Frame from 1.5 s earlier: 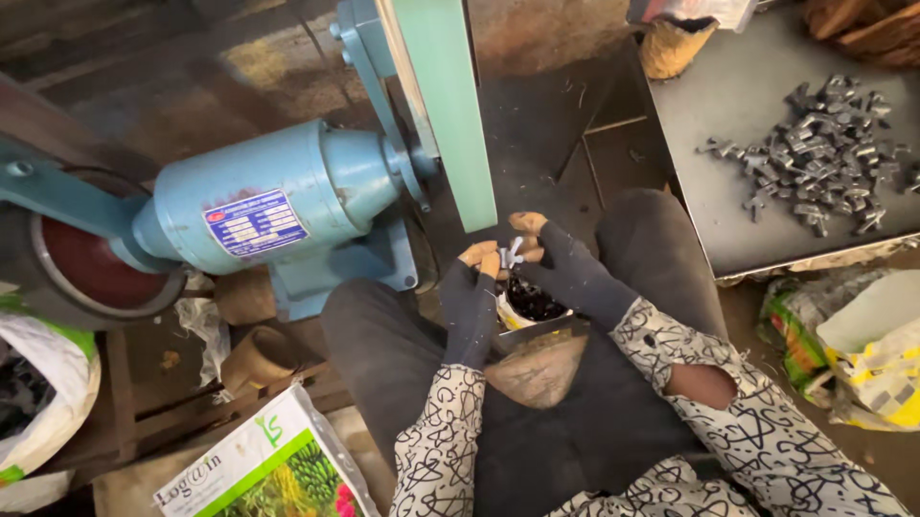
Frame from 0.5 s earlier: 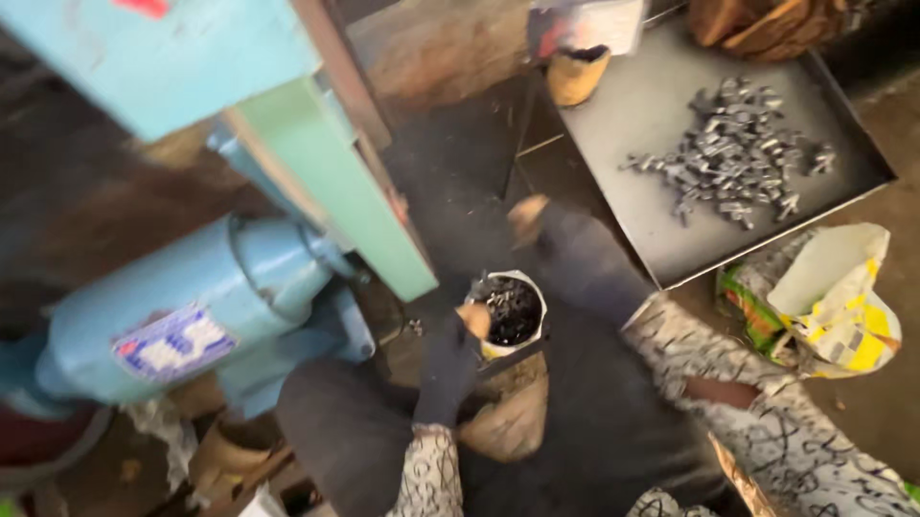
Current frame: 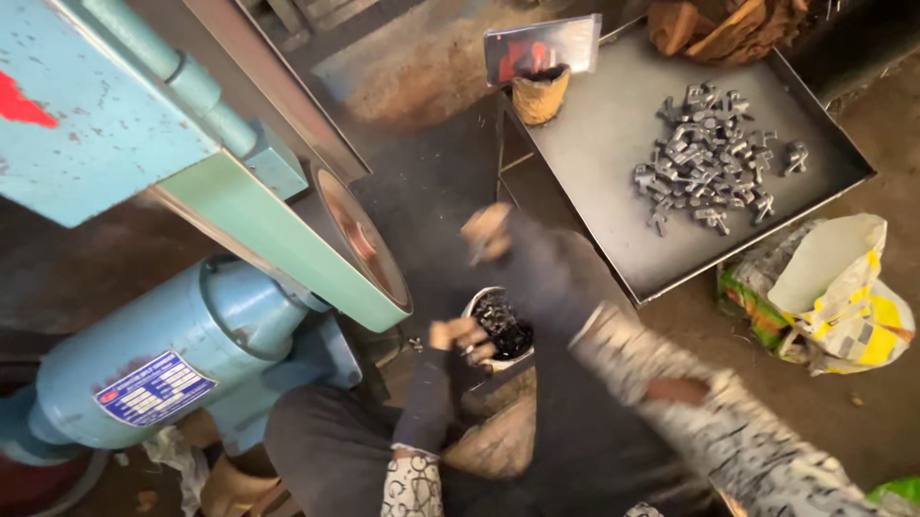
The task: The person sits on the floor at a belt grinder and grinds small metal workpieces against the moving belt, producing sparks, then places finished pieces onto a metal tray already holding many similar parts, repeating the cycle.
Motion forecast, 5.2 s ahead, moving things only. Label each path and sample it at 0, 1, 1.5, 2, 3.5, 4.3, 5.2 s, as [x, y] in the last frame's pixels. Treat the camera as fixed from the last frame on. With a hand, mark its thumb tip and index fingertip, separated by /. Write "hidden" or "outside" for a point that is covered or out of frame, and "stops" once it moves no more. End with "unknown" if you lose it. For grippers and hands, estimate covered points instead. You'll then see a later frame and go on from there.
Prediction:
small T-shaped metal workpiece: [477, 253] [419, 320] [424, 320] [428, 311] [439, 334] [432, 307] hidden
left hand: [437, 330]/[475, 328] [411, 328]/[420, 323] [417, 334]/[426, 322] [433, 335]/[429, 328] [429, 334]/[432, 322] [426, 323]/[433, 320] [487, 354]/[479, 349]
right hand: [500, 224]/[481, 235] [430, 334]/[439, 338] [436, 330]/[433, 328] [443, 322]/[439, 318] [450, 334]/[434, 319] [444, 308]/[442, 310] [627, 206]/[654, 180]

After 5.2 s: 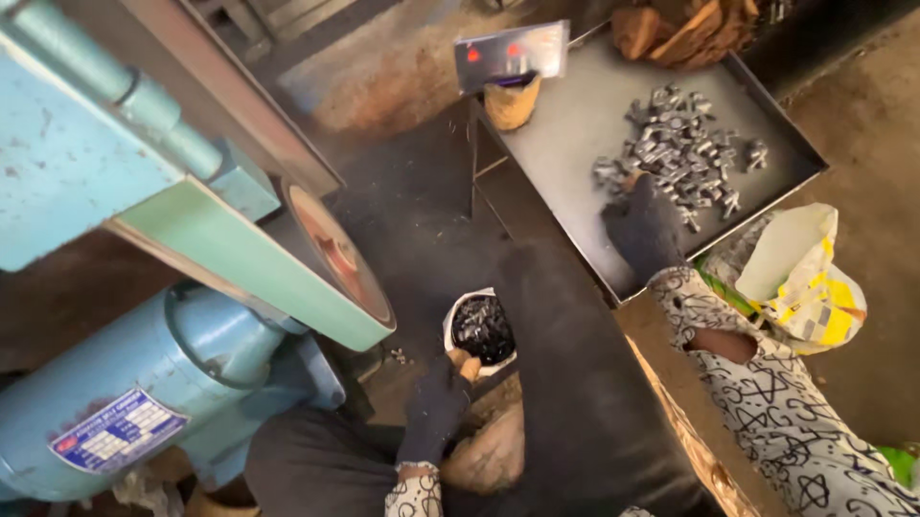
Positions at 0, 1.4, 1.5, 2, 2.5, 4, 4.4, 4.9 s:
small T-shaped metal workpiece: hidden hidden [424, 359] [405, 330] [416, 317] [426, 315] [422, 337] [412, 318]
left hand: [473, 363]/[464, 358] [404, 346]/[413, 327] [403, 349]/[407, 333] [400, 341]/[409, 334] [415, 339]/[424, 334] [412, 333]/[413, 320] [410, 351]/[401, 334] [404, 337]/[411, 332]
right hand: [602, 207]/[626, 181] [422, 376]/[428, 384] [416, 372]/[425, 386] [414, 350]/[420, 356] [425, 334]/[422, 337] [444, 322]/[447, 316] [428, 351]/[431, 350] [417, 324]/[422, 324]

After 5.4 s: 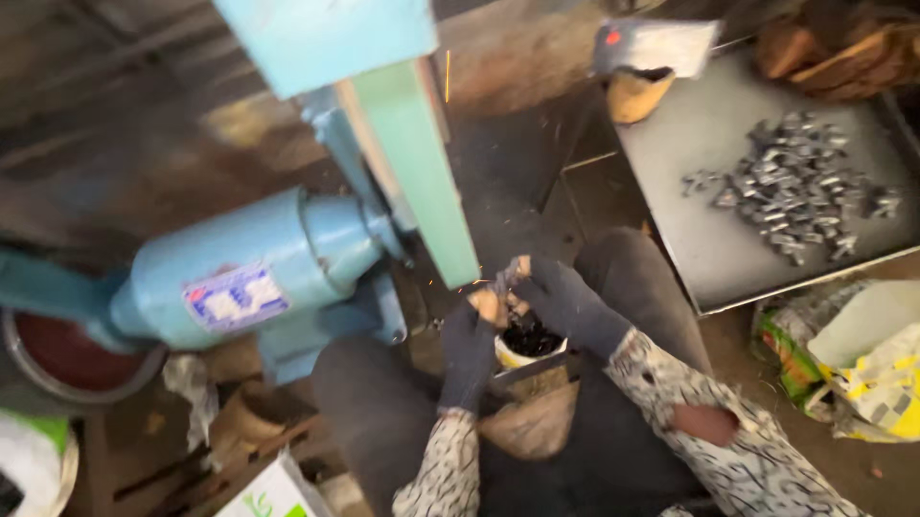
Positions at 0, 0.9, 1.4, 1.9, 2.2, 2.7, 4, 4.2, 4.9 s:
left hand: [496, 300]/[504, 308] [522, 359]/[505, 342] [518, 361]/[500, 347] [512, 357]/[492, 334] [511, 306]/[538, 306] [471, 293]/[477, 284] [480, 304]/[482, 309] [481, 301]/[488, 304] [468, 293]/[482, 291]
right hand: [519, 285]/[523, 275] [663, 58]/[692, 51] [701, 45]/[759, 34] [778, 117]/[785, 98] [639, 238]/[634, 225] [485, 341]/[487, 351] [497, 297]/[488, 295] [494, 292]/[487, 286] [496, 291]/[499, 279]

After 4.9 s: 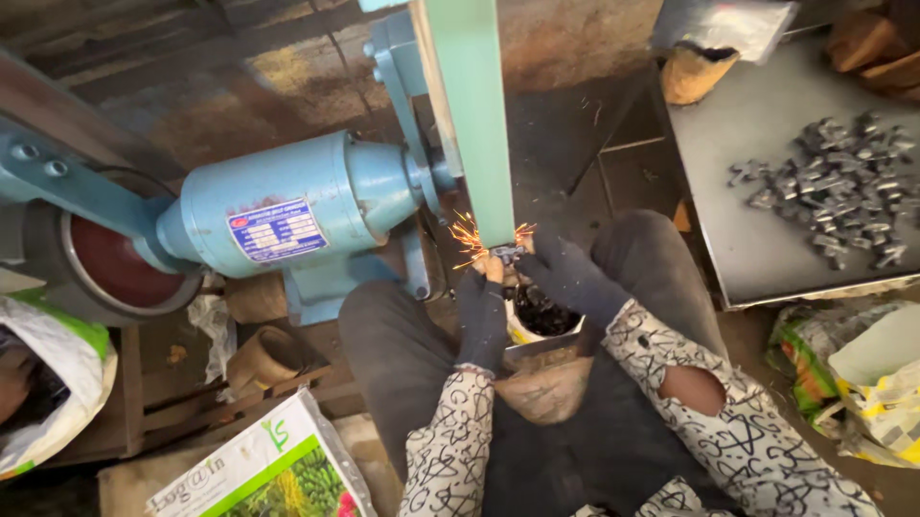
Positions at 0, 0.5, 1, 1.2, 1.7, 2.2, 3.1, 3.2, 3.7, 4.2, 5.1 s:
small T-shaped metal workpiece: [506, 253] [525, 252] [526, 274] [523, 268] [515, 251] [540, 245] hidden hidden hidden hidden hidden
small T-shaped metal workpiece: [747, 172] [747, 172] [747, 172] [747, 172] [747, 172] [747, 172] [598, 245] [581, 254] [495, 296] [504, 280] [520, 253]
left hand: [495, 259]/[508, 259] [515, 260]/[521, 258] [507, 269]/[516, 261] [511, 275]/[505, 257] [503, 261]/[508, 267] [526, 260]/[528, 255] [561, 323]/[550, 314] [562, 322]/[549, 311] [471, 269]/[488, 264] [492, 277]/[497, 265] [507, 266]/[508, 261]
right hand: [522, 261]/[526, 250] [539, 260]/[537, 256] [539, 278]/[530, 260] [528, 280]/[527, 278] [519, 255]/[516, 258] [555, 251]/[548, 243] [736, 176]/[747, 136] [729, 182]/[732, 150] [500, 304]/[508, 282] [504, 296]/[503, 305] [520, 266]/[510, 260]

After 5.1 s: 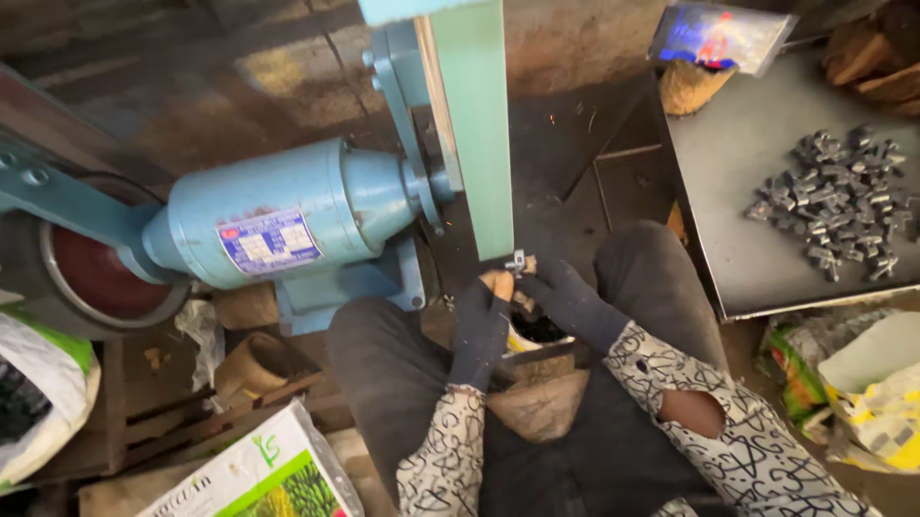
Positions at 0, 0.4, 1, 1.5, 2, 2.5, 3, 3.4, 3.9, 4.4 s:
small T-shaped metal workpiece: [517, 263] [516, 258] [509, 272] [524, 259] [523, 284] [507, 260] [526, 257] hidden hidden hidden
small T-shaped metal workpiece: [759, 210] [759, 210] [759, 210] [759, 210] [759, 210] [759, 210] [661, 244] [584, 271] [490, 305] [497, 296]
left hand: [504, 276]/[505, 270] [503, 279]/[498, 284] [492, 281]/[496, 267] [510, 269]/[509, 265] [498, 287]/[499, 279] [498, 273]/[501, 270] [513, 275]/[521, 278] [555, 325]/[540, 312] [471, 284]/[480, 277] [486, 284]/[495, 285]
right hand: [518, 276]/[507, 269] [517, 276]/[509, 271] [517, 279]/[512, 277] [533, 270]/[527, 270] [530, 296]/[526, 266] [514, 262]/[513, 268] [548, 251]/[547, 244] [738, 205]/[735, 194] [522, 289]/[525, 273] [498, 310]/[495, 318]

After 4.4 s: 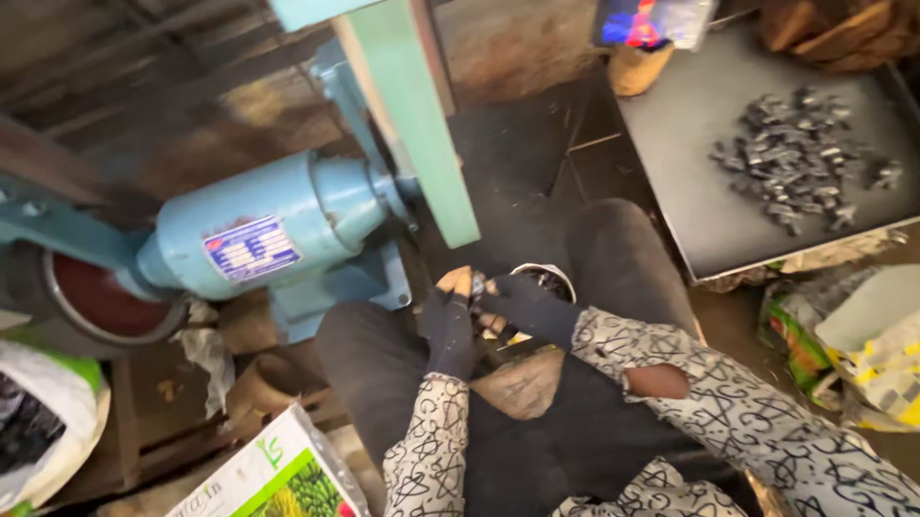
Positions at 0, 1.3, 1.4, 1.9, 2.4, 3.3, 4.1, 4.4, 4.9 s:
small T-shaped metal workpiece: [479, 286] [479, 258] [479, 256] [489, 249] [483, 263] [501, 251] [495, 264] [484, 246] [495, 235]
left hand: [466, 276]/[476, 276] [467, 262]/[477, 260] [468, 265]/[474, 257] [479, 277]/[477, 267] [477, 268]/[479, 255] [485, 259]/[490, 260] [484, 278]/[475, 264] [475, 255]/[483, 253] [482, 255]/[490, 256]
right hand: [480, 299]/[480, 307] [483, 272]/[479, 270] [484, 280]/[476, 270] [494, 263]/[488, 261] [493, 282]/[482, 275] [507, 260]/[505, 258] [502, 274]/[499, 274] [493, 251]/[494, 255] [500, 236]/[498, 238]

